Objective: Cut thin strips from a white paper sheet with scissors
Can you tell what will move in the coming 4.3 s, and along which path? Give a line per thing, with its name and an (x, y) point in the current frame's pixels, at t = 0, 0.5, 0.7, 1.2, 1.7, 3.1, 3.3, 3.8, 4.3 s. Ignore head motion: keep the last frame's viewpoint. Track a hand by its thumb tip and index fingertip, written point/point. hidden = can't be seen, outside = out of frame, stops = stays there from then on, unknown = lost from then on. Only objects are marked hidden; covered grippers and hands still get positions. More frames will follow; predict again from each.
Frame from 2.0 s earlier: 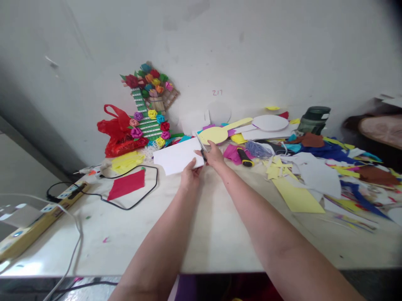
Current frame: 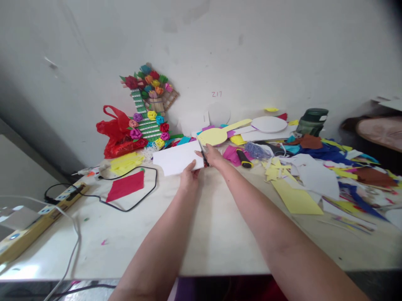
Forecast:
white paper sheet: (178, 158) (178, 158) (178, 158) (174, 155) (172, 159) (172, 163) stops
black-handled scissors: (203, 154) (203, 152) (202, 152) (210, 154) (204, 162) (179, 161) (181, 157) stops
thin white paper strip: hidden hidden hidden (214, 170) (204, 173) (203, 170) (201, 171) (194, 165) (191, 165)
left hand: (195, 162)/(190, 157) (195, 161)/(190, 157) (195, 161)/(189, 157) (184, 157)/(184, 155) (193, 158)/(196, 161) (192, 156)/(193, 163) (186, 156)/(188, 163) (182, 157)/(185, 158) (180, 158)/(182, 159)

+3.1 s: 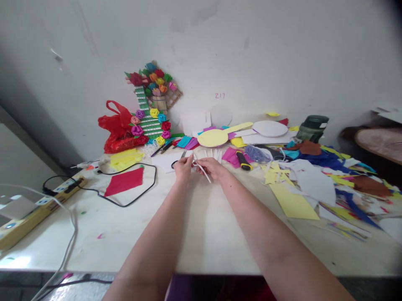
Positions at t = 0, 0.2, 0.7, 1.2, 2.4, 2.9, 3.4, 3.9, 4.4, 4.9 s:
thin white paper strip: (203, 171) (201, 171) (194, 165) (191, 165) (191, 163) (191, 163) (189, 162) (191, 166) stops
left hand: (192, 155)/(193, 163) (187, 156)/(188, 163) (183, 156)/(185, 157) (180, 157)/(182, 158) (180, 154)/(184, 156) (180, 154)/(183, 157) (177, 155)/(181, 156) (182, 154)/(183, 159) (180, 154)/(184, 158) (178, 155)/(183, 157)
right hand: (197, 161)/(195, 164) (194, 163)/(195, 167) (194, 164)/(193, 169) (191, 166)/(191, 171) (193, 163)/(192, 169) (195, 160)/(195, 169) (193, 161)/(196, 168) (191, 164)/(193, 168) (192, 169)/(194, 171) (193, 168)/(194, 172)

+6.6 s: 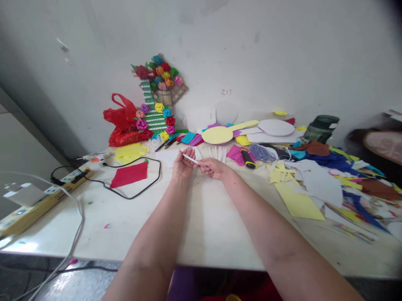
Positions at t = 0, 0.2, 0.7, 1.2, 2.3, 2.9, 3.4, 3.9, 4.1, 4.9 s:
left hand: (181, 151)/(186, 151) (182, 150)/(188, 151) (183, 151)/(188, 153) (186, 150)/(190, 151) (188, 150)/(191, 152) (188, 151)/(192, 152) (190, 150)/(192, 153) (185, 150)/(188, 153) (183, 150)/(187, 153) (182, 150)/(188, 152)

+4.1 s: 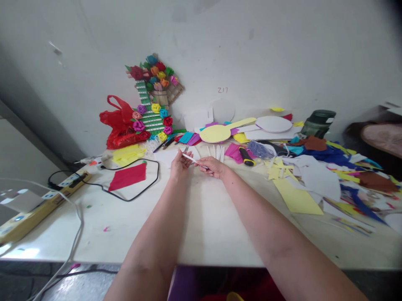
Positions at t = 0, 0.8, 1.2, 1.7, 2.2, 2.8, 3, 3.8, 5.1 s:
right hand: (196, 162)/(196, 166) (198, 161)/(198, 166) (198, 162)/(198, 166) (201, 155)/(198, 162) (196, 162)/(196, 164) (196, 162)/(198, 165) (197, 161)/(197, 164) (198, 162)/(198, 165) (197, 156)/(196, 161)

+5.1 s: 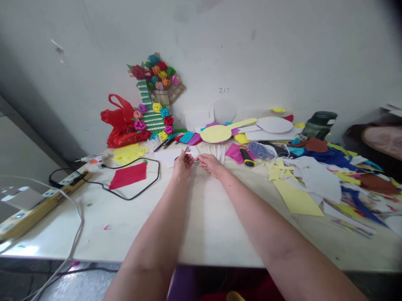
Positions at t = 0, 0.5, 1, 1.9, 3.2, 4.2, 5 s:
thin white paper strip: (195, 159) (195, 159) (197, 161) (202, 163) (196, 163) (211, 154) hidden
left hand: (183, 150)/(188, 151) (183, 149)/(188, 151) (184, 149)/(188, 151) (191, 149)/(194, 154) (187, 151)/(188, 152) (192, 150)/(195, 153) (202, 162)/(205, 157)
right hand: (198, 156)/(197, 161) (199, 156)/(197, 161) (198, 158)/(196, 162) (198, 155)/(197, 163) (197, 161)/(198, 164) (213, 155)/(214, 156) (207, 160)/(206, 159)

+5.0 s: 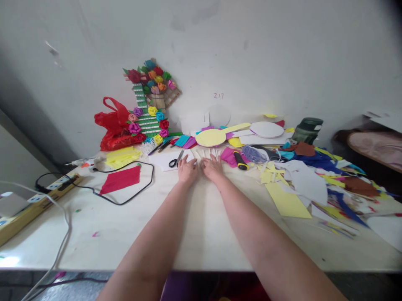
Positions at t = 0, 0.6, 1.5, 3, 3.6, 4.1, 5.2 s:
left hand: (197, 165)/(199, 161) (201, 163)/(205, 159) (198, 161)/(201, 157) (208, 163)/(208, 160) (204, 162)/(203, 155) (194, 157)/(194, 148) (195, 162)/(188, 157)
right hand: (202, 164)/(200, 162) (203, 166)/(198, 162) (204, 165)/(200, 159) (218, 162)/(215, 159) (209, 162)/(209, 157) (205, 165)/(205, 160) (211, 154)/(211, 158)

